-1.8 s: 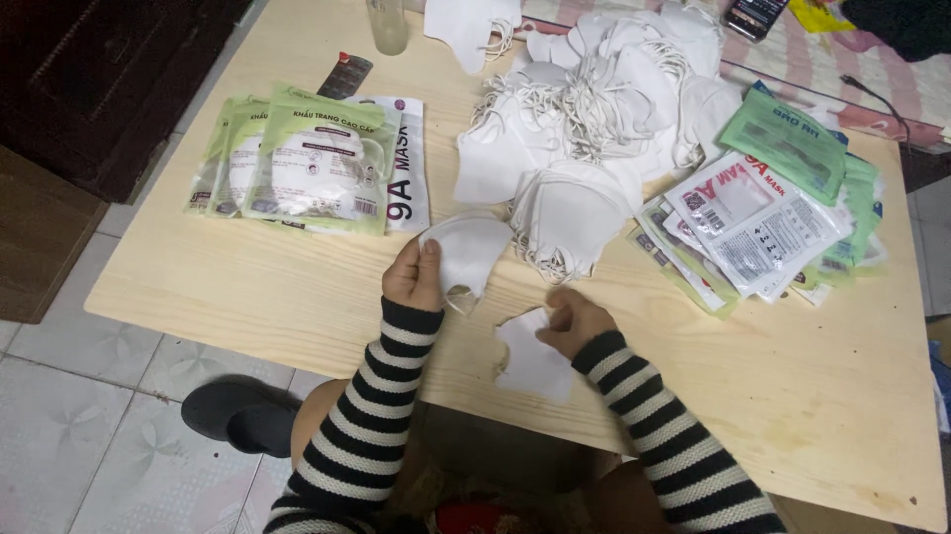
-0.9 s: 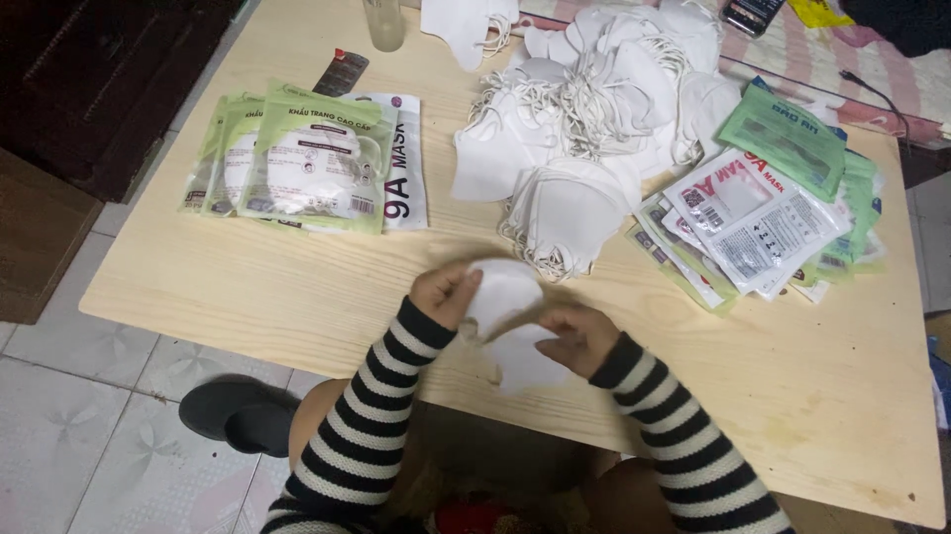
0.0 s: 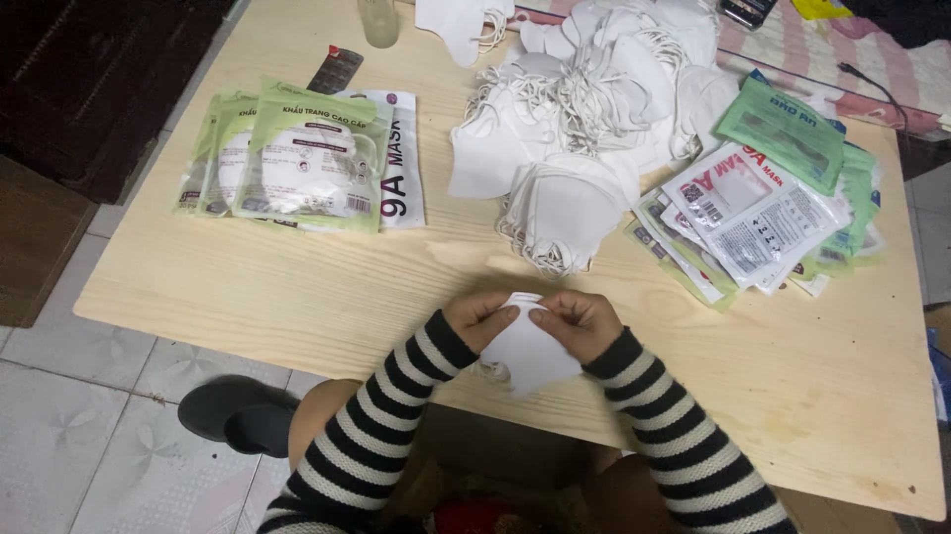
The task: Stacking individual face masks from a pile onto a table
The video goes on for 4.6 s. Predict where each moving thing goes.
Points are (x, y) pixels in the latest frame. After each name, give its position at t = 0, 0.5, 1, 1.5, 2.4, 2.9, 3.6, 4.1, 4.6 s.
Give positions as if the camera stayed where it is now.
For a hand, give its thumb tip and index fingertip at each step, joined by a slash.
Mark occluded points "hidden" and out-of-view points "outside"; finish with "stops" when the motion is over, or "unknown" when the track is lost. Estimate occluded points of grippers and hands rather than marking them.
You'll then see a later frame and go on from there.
stack of white face masks: (525, 343) (508, 310) (491, 290) (509, 311) (503, 297) (507, 302) stops
white face mask: hidden (557, 218) (563, 241) (518, 311) hidden hidden hidden hidden hidden
white face mask: hidden hidden hidden (568, 215) (553, 222) (522, 304) hidden hidden hidden
white face mask: hidden hidden hidden hidden hidden (574, 211) (561, 214) (565, 229) (519, 305)
left hand: (519, 302)/(529, 318) (490, 275)/(502, 270) (473, 264)/(486, 258) (476, 264)/(490, 268) (475, 267)/(481, 253) (477, 261)/(489, 256) (485, 272)/(491, 260) (481, 269)/(488, 258) (481, 264)/(490, 256)
right hand: (533, 319)/(534, 316) (564, 223)/(588, 182) (595, 211)/(593, 207) (525, 276)/(527, 271) (569, 211)/(578, 200) (517, 277)/(522, 269) (570, 222)/(589, 186) (594, 208)/(599, 202) (525, 282)/(533, 277)

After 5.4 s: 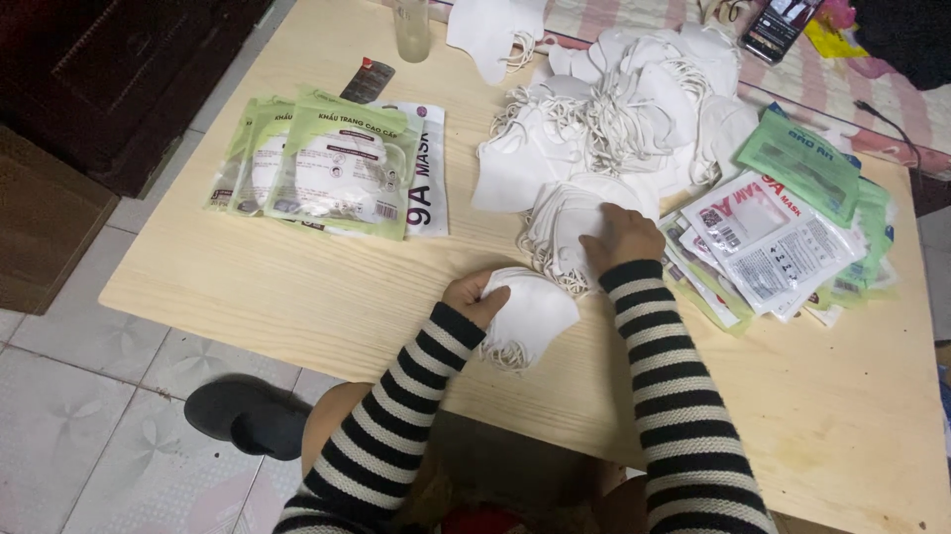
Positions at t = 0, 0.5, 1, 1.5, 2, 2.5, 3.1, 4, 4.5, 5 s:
white face mask: (582, 231) (594, 287) (535, 317) hidden hidden hidden hidden hidden hidden hidden
white face mask: hidden hidden (596, 230) (581, 230) (580, 252) (538, 321) hidden hidden hidden hidden
white face mask: hidden hidden hidden hidden hidden hidden (599, 229) (589, 235) (549, 324) hidden
right hand: (585, 241)/(604, 207) (603, 259)/(607, 251) (530, 287)/(538, 286) (579, 240)/(602, 208) (589, 240)/(605, 231) (527, 303)/(543, 304) (522, 298)/(533, 299) (601, 237)/(607, 214) (545, 295)/(551, 284) (536, 273)/(542, 270)

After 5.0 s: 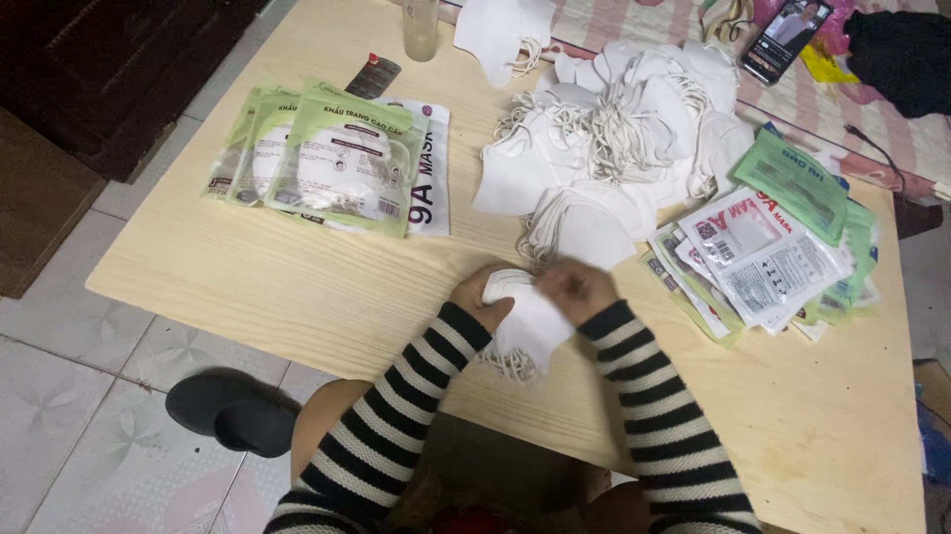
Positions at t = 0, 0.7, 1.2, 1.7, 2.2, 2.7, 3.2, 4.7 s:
stack of white face masks: (526, 322) (524, 319) (512, 320) (524, 325) (532, 321) (528, 317) (524, 318) (507, 312)
white face mask: (594, 233) (584, 240) (569, 298) (530, 322) hidden hidden hidden hidden
white face mask: hidden hidden hidden (592, 240) (586, 237) (584, 251) (539, 312) hidden
white face mask: hidden hidden hidden hidden hidden hidden (592, 234) (557, 292)
left hand: (514, 290)/(514, 268) (506, 288)/(508, 263) (504, 286)/(509, 265) (514, 281)/(514, 265) (504, 303)/(525, 297) (505, 299)/(518, 291) (523, 278)/(518, 288) (501, 258)/(517, 262)
right hand: (538, 279)/(543, 277) (589, 251)/(613, 218) (588, 276)/(595, 262) (540, 301)/(547, 295) (586, 257)/(612, 228) (610, 244)/(624, 241) (552, 297)/(557, 292) (587, 267)/(595, 258)

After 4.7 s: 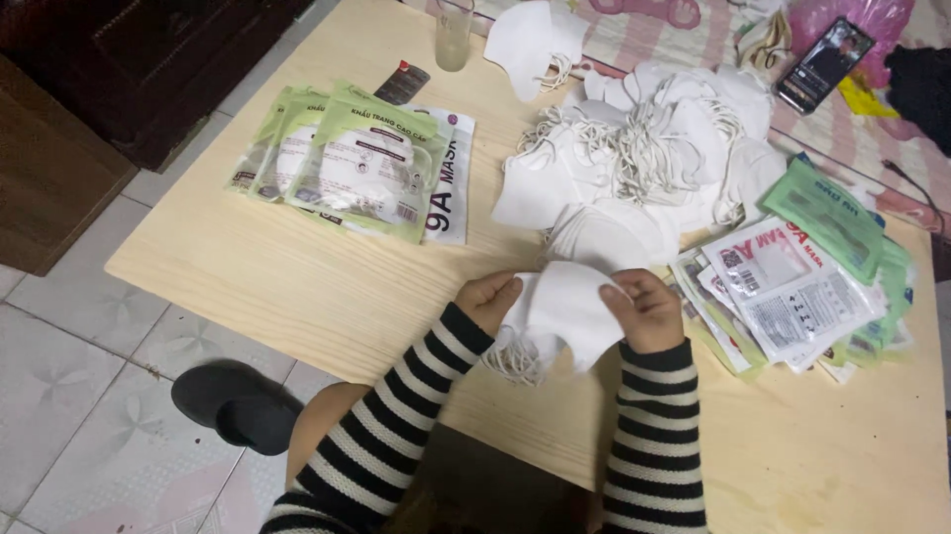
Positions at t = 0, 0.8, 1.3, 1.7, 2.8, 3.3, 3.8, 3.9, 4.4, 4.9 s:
stack of white face masks: (522, 326) (544, 324) (546, 325) (541, 327) (520, 325) (535, 321) (539, 326) (540, 327) (536, 326) (524, 328)
white face mask: (574, 310) (553, 318) hidden hidden hidden hidden hidden hidden hidden hidden
white face mask: hidden hidden hidden (606, 251) (569, 305) (543, 312) hidden hidden hidden hidden
white face mask: hidden hidden hidden hidden hidden hidden (597, 250) (598, 251) (593, 258) (562, 312)
left hand: (519, 271)/(535, 276) (520, 273)/(537, 268) (521, 282)/(536, 279) (523, 286)/(532, 287) (506, 275)/(517, 280) (506, 271)/(519, 270) (521, 288)/(527, 278) (520, 287)/(527, 279) (514, 288)/(522, 283) (509, 281)/(516, 275)
right hand: (606, 287)/(616, 279) (580, 294)/(585, 288) (602, 276)/(604, 273) (608, 283)/(650, 254) (603, 293)/(612, 282) (576, 299)/(583, 297) (600, 281)/(644, 253) (600, 283)/(647, 253) (638, 266)/(639, 268) (602, 286)/(604, 284)

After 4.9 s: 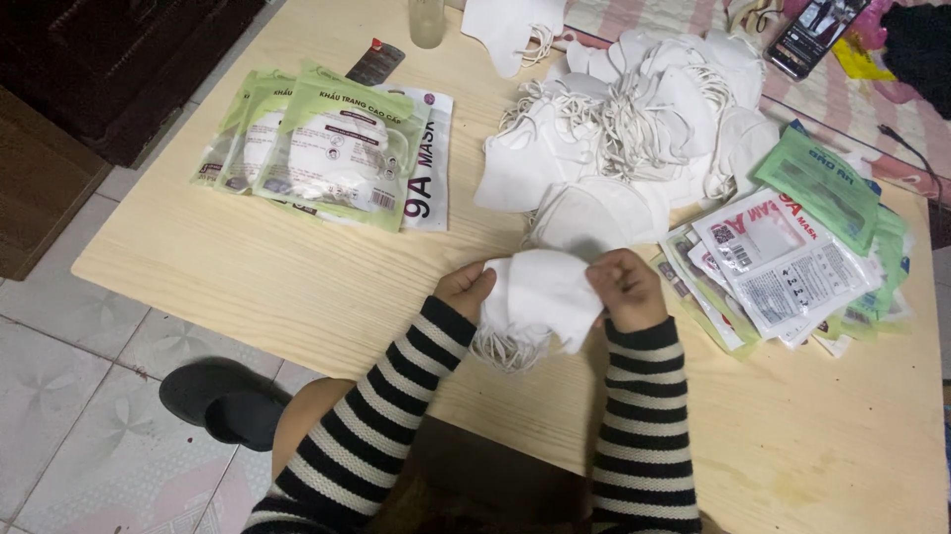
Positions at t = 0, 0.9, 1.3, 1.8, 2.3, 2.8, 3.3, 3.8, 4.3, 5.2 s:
white face mask: hidden (579, 231) (581, 237) (545, 296) hidden hidden hidden hidden hidden hidden
white face mask: hidden hidden hidden hidden (575, 223) (572, 234) (568, 278) (535, 303) hidden hidden
white face mask: hidden hidden hidden hidden hidden hidden hidden (581, 225) (578, 230) (542, 293)
right hand: (590, 269)/(593, 266) (591, 264)/(624, 236) (633, 246)/(634, 247) (585, 275)/(589, 271) (582, 260)/(587, 260) (592, 258)/(610, 252) (609, 274)/(613, 272) (565, 293)/(570, 291) (589, 264)/(631, 237) (586, 280)/(587, 277)

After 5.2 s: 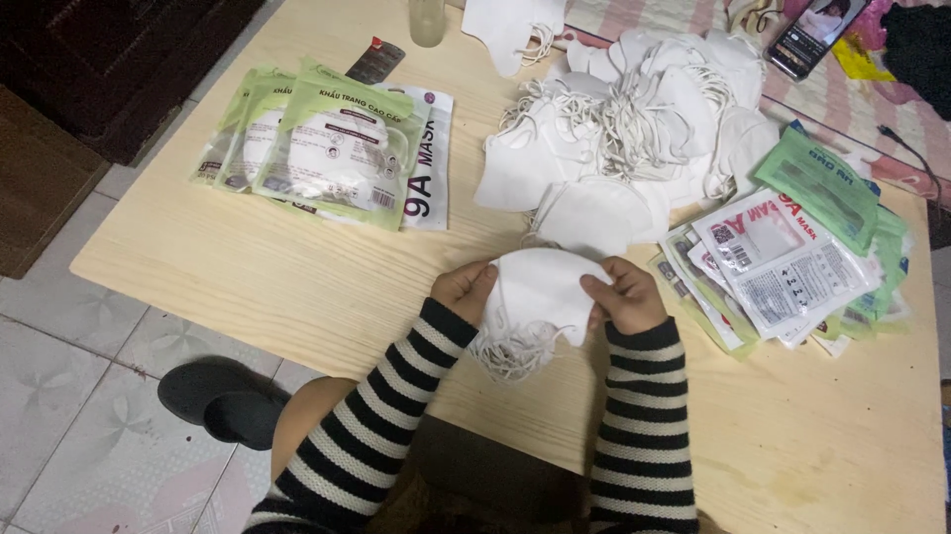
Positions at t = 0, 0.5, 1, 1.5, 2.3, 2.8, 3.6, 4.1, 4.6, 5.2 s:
stack of white face masks: (523, 314) (523, 309) (522, 315) (514, 318) (503, 325) (578, 226) stops
white face mask: (542, 292) (530, 290) (528, 289) (445, 218) (434, 220) (461, 243) (482, 263) (487, 307) (508, 317) (498, 310)
white face mask: hidden hidden hidden hidden hidden hidden (590, 284) (531, 316) (523, 314) (524, 321)
left hand: (491, 261)/(503, 259) (495, 263)/(507, 256) (493, 259)/(503, 252) (384, 219)/(393, 207) (372, 216)/(381, 212) (401, 224)/(409, 211) (463, 247)/(475, 235) (487, 265)/(502, 263) (503, 275)/(515, 270) (491, 269)/(506, 260)
right hand: (586, 279)/(587, 276) (623, 447)/(548, 405) outside/(639, 422) (569, 277)/(577, 257) (507, 330)/(521, 284) (587, 240)/(624, 197) (610, 280)/(627, 266) (555, 299)/(559, 289) (545, 293)/(549, 286) (536, 296)/(538, 288)

